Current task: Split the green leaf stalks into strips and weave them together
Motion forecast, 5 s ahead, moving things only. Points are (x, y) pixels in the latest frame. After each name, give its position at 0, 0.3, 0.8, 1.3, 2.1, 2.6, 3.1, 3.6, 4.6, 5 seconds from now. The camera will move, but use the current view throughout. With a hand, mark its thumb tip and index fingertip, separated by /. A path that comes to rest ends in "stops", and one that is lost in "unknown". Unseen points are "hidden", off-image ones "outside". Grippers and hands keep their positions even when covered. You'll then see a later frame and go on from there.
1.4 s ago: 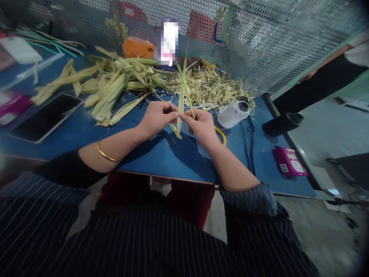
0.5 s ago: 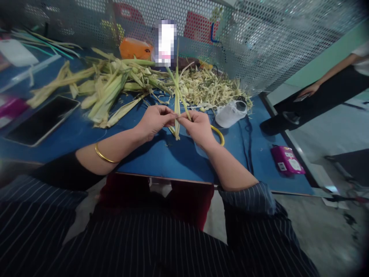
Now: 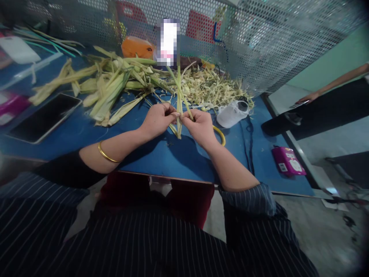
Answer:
green leaf strips: (179, 102) (178, 103) (178, 105) (180, 104) (182, 98) (184, 94) (190, 95) (189, 97) (183, 91) (183, 93)
left hand: (179, 114)/(176, 118) (179, 117)/(176, 120) (180, 119)/(178, 121) (187, 115)/(179, 118) (180, 116)/(179, 117) (187, 118)/(180, 117) (184, 116)/(180, 120) (181, 115)/(178, 117) (182, 116)/(178, 117) (183, 116)/(179, 119)
right hand: (181, 117)/(186, 124) (181, 119)/(188, 127) (181, 121)/(187, 126) (182, 116)/(186, 121) (183, 114)/(185, 118) (182, 115)/(186, 119) (185, 112)/(189, 117) (178, 115)/(187, 120) stops

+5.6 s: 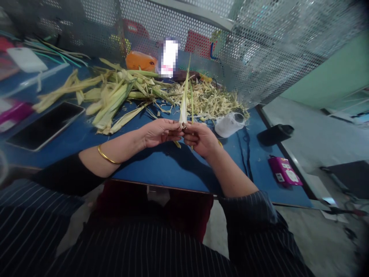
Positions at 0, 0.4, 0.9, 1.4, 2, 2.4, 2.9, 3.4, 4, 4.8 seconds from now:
green leaf strips: (184, 105) (191, 107) (192, 108) (188, 113) (191, 116) (195, 115) (194, 116) (191, 120) (183, 124) (187, 123)
left hand: (184, 126)/(181, 129) (187, 131)/(183, 132) (185, 131)/(183, 132) (189, 128)/(180, 135) (186, 130)/(180, 136) (183, 128)/(179, 133) (185, 132)/(180, 138) (181, 128)/(178, 132) (185, 127)/(179, 132) (185, 129)/(180, 135)
right hand: (185, 128)/(187, 128) (182, 124)/(186, 130) (190, 121)/(196, 129) (183, 127)/(187, 131) (186, 124)/(193, 131) (189, 125)/(196, 131) (187, 118)/(193, 128) (189, 122)/(196, 129) (179, 130)/(184, 138) (185, 122)/(189, 132)

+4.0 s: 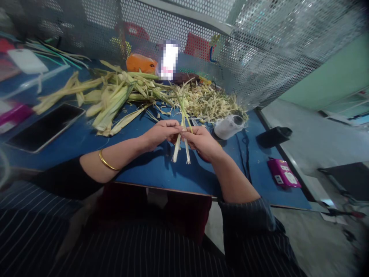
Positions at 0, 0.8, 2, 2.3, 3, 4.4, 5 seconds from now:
green leaf strips: (183, 126) (187, 125) (192, 120) (184, 121) (183, 135) (183, 140) (218, 143)
left hand: (185, 129)/(179, 134) (185, 131)/(180, 137) (182, 125)/(177, 129) (181, 126)/(176, 130) (188, 127)/(182, 133) (187, 137)/(182, 139) (180, 128)/(175, 132)
right hand: (179, 132)/(184, 140) (185, 125)/(189, 134) (194, 126)/(199, 133) (189, 123)/(190, 132) (184, 131)/(190, 133) (184, 127)/(194, 134) (222, 111)/(224, 120)

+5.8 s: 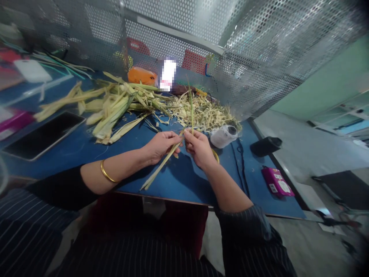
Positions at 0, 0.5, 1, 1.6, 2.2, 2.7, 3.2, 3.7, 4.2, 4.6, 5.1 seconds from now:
green leaf strips: (176, 146) (189, 147) (174, 124) (176, 127) (161, 113) (160, 115) (160, 111) (165, 113) (161, 112) (150, 105) (150, 106)
left hand: (184, 137)/(180, 142) (188, 156)/(184, 161) (181, 134)/(180, 136) (184, 134)/(186, 139) (171, 121)/(172, 121) (168, 119)/(171, 120) (169, 120)/(172, 122) (172, 124)/(175, 123) (172, 119)/(176, 130) (170, 114)/(171, 126) (172, 119)/(173, 129)
right hand: (183, 132)/(184, 137) (206, 122)/(205, 128) (179, 133)/(177, 145) (176, 138)/(172, 148) (173, 140)/(171, 146) (172, 146)/(170, 146) (175, 137)/(172, 143) (169, 143)/(168, 149) (171, 140)/(173, 150) (194, 126)/(180, 138) (178, 137)/(181, 132)

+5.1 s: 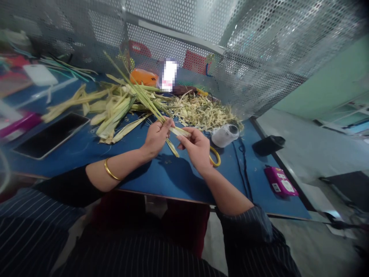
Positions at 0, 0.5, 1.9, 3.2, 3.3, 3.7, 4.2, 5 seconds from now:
green leaf strips: (151, 106) (164, 123) (180, 133) (178, 126) (178, 124) (177, 118) (181, 114) (188, 116)
scissors with red and yellow handles: (209, 151) (209, 151) (209, 151) (201, 143) (208, 145) (212, 128) (206, 133) (207, 132)
left hand: (173, 118)/(173, 128) (178, 122)/(180, 131) (184, 134)/(175, 144) (178, 127)/(174, 134) unknown
right hand: (178, 136)/(181, 131) (193, 129)/(193, 128) (188, 133)/(185, 125) (203, 148)/(204, 146) (206, 148)/(206, 149) (206, 135)/(207, 131) (199, 137)/(201, 134) (199, 131)/(199, 136)

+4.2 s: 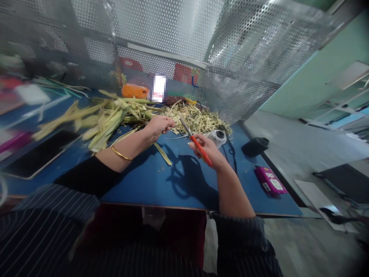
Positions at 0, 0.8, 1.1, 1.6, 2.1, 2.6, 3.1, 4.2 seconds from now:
green leaf strips: (171, 124) (177, 125) (179, 125) (165, 126) (165, 124) (142, 146) (143, 147) (162, 139)
scissors with red and yellow handles: (194, 141) (196, 139) (195, 141) (195, 141) (189, 149) (182, 154) stops
left hand: (174, 124)/(174, 125) (180, 128)/(179, 127) (182, 128)/(181, 126) (182, 115)/(182, 114) (168, 124)/(169, 125) (171, 149)/(170, 148) (172, 151)/(170, 152) (117, 128)/(114, 128)
right hand: (188, 145)/(190, 141) (187, 139)/(189, 143) (186, 140)/(189, 146) (189, 142)/(194, 143) (190, 151)/(194, 149) (183, 145)/(182, 143) (175, 150)/(176, 154) (180, 153)/(181, 157)

